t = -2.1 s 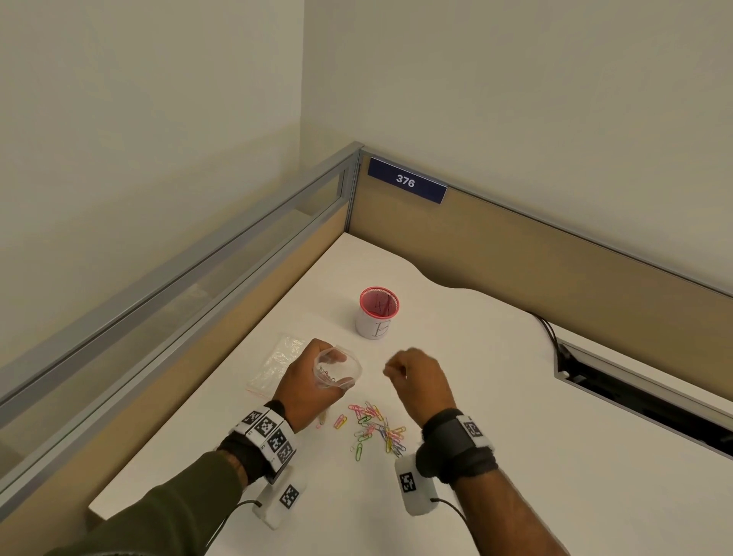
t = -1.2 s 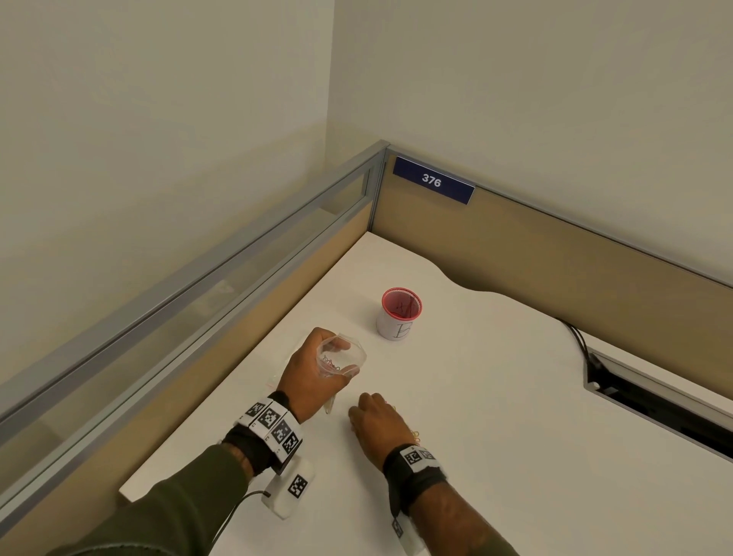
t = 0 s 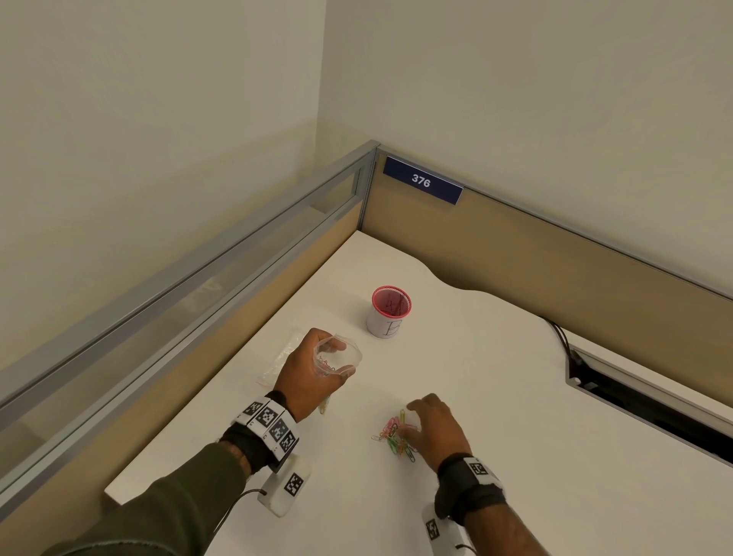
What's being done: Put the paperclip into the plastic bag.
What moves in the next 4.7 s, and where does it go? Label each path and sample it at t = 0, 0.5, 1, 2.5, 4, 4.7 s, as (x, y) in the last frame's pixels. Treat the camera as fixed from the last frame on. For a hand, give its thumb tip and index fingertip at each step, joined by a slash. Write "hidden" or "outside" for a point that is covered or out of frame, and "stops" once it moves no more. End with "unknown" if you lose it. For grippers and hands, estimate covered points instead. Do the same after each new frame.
bunch of colored paperclips: (397, 437) (387, 423) (377, 414) (392, 423) (379, 409) (381, 421)
left hand: (349, 371)/(336, 347) (354, 373)/(342, 349) (362, 376)/(350, 350) (360, 380)/(349, 355) (353, 374)/(340, 351) (361, 375)/(348, 352)
right hand: (400, 429)/(405, 409) (397, 425)/(395, 422) (396, 418)/(392, 418) (413, 389)/(408, 382) (382, 422)/(380, 421) (390, 430)/(388, 427)

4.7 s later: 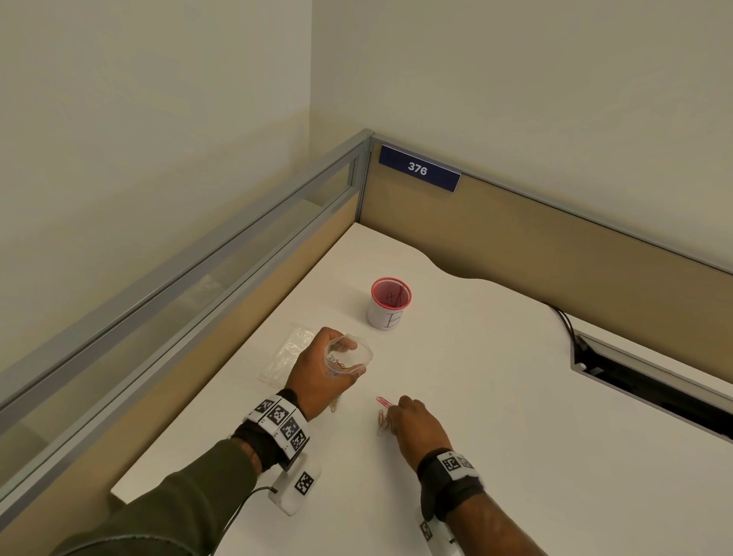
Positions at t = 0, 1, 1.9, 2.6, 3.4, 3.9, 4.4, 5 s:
clear zip plastic bag: (346, 360) (345, 360) (357, 367) (330, 384) (334, 374) (343, 370) (335, 365) (345, 365)
bunch of colored paperclips: (384, 414) (379, 410) (389, 421) (389, 421) (386, 418) (384, 415) (381, 423) (377, 434)
left hand: (361, 369)/(347, 345) (358, 368)/(345, 345) (375, 375)/(361, 349) (345, 393)/(330, 366) (348, 382)/(334, 358) (358, 377)/(344, 354) (351, 372)/(338, 349) (360, 373)/(347, 351)
right hand: (393, 422)/(391, 419) (393, 408)/(393, 411) (370, 348)/(368, 342) (337, 498)/(366, 471) (387, 424)/(404, 413) (396, 412)/(393, 410) (385, 423)/(380, 425) (390, 435)/(387, 435)

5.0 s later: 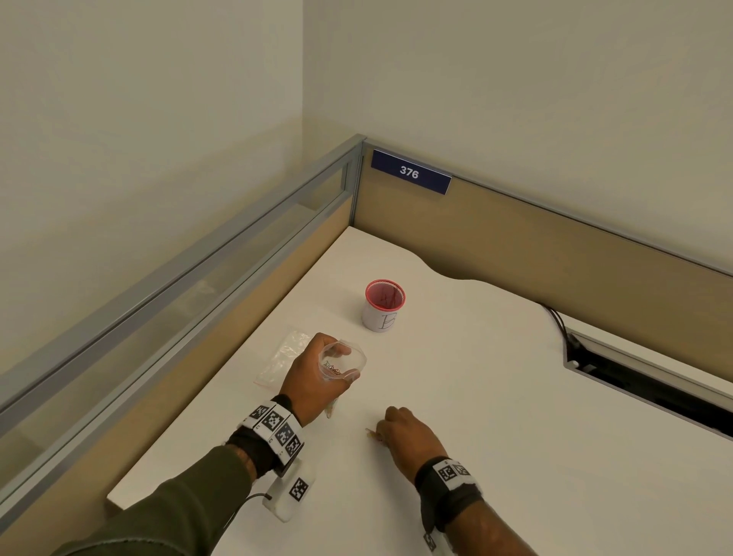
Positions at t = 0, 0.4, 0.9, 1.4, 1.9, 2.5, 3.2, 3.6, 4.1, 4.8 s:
bunch of colored paperclips: (372, 433) (388, 426) (388, 427) (388, 427) (388, 427) (381, 434) (374, 441) (385, 443) (385, 443) (379, 442)
right hand: (386, 435)/(383, 435) (401, 413)/(395, 414) (379, 337)/(374, 332) (372, 347)/(359, 341) (413, 443)/(411, 435) (386, 436)/(368, 420) (390, 434)/(383, 433) (390, 386)/(385, 384) (368, 340)/(363, 337) (394, 432)/(392, 435)

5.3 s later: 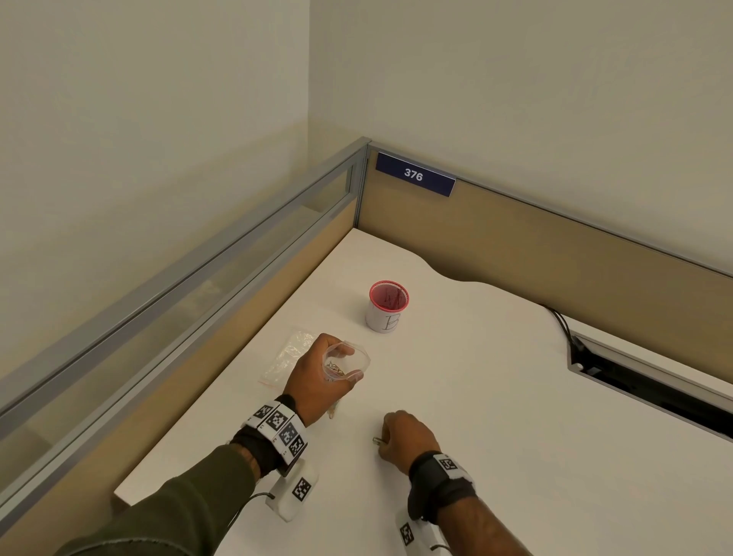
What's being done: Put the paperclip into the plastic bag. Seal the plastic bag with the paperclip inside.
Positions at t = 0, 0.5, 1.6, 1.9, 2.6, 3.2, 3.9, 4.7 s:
clear zip plastic bag: (344, 366) (341, 362) (344, 365) (343, 364) (345, 365) (350, 363) (350, 357) (371, 370)
bunch of colored paperclips: (379, 441) (385, 430) (384, 431) hidden hidden hidden hidden (375, 388)
left hand: (358, 373)/(346, 351) (356, 371)/(344, 348) (358, 373)/(346, 350) (356, 372)/(344, 349) (359, 373)/(347, 351) (367, 372)/(354, 347) (372, 358)/(357, 335) (359, 339)/(370, 334)
right hand: (385, 443)/(387, 439) (393, 419)/(394, 420) (391, 429)/(392, 425) (384, 435)/(388, 425) (397, 410)/(386, 400) (356, 344)/(357, 339) (368, 352)/(365, 357) (386, 355)/(386, 347)

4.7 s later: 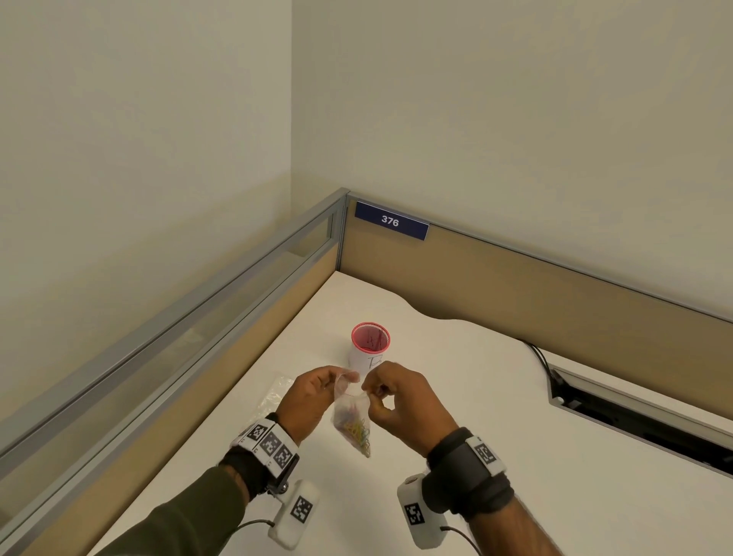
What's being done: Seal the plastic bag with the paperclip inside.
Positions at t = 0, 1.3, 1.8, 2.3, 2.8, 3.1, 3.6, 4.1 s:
clear zip plastic bag: (352, 414) (356, 386) (354, 392) (351, 385) (347, 402) (348, 402) (342, 408) (351, 406)
bunch of colored paperclips: (355, 432) (353, 400) (350, 404) (347, 395) (347, 410) (350, 411) (342, 415) (346, 416)
left hand: (340, 383)/(351, 377) (340, 364)/(340, 366) (340, 362)/(344, 367) (341, 365)/(345, 362) (346, 375)/(346, 374) (343, 376)/(342, 378) (341, 378)/(338, 380) (331, 371)/(332, 374)
right hand: (366, 398)/(365, 390) (384, 382)/(379, 385) (380, 379)/(379, 385) (379, 375)/(378, 374) (357, 375)/(356, 376) (356, 377)/(353, 377) (344, 377)/(347, 380) (371, 386)/(379, 396)

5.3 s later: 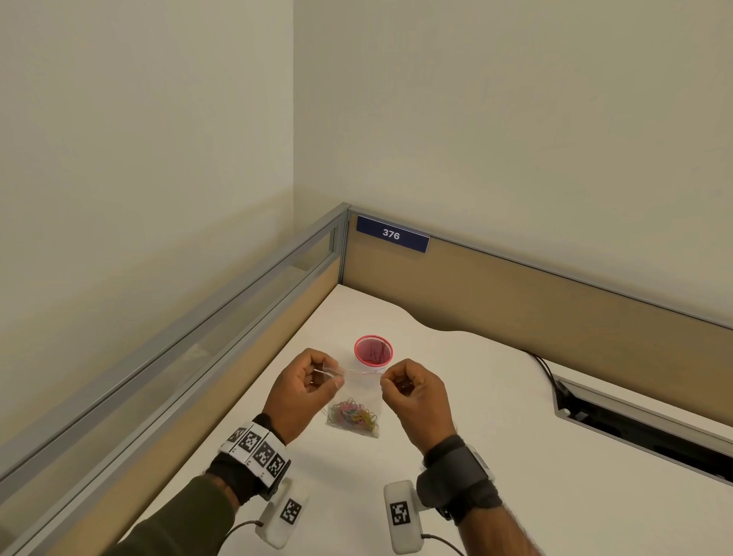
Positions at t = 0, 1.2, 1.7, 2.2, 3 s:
clear zip plastic bag: (356, 402) (359, 424) (357, 418) (364, 414) (359, 412)
bunch of colored paperclips: (353, 416) (359, 437) (356, 432) stops
left hand: (339, 381)/(333, 369) (363, 399)/(360, 394) (341, 394)/(341, 392) (333, 387)/(332, 387) (331, 408)/(322, 421)
right hand: (384, 382)/(385, 385) (371, 399)/(373, 402) (377, 400)/(382, 403) (392, 396)/(397, 401) (373, 390)/(367, 389)

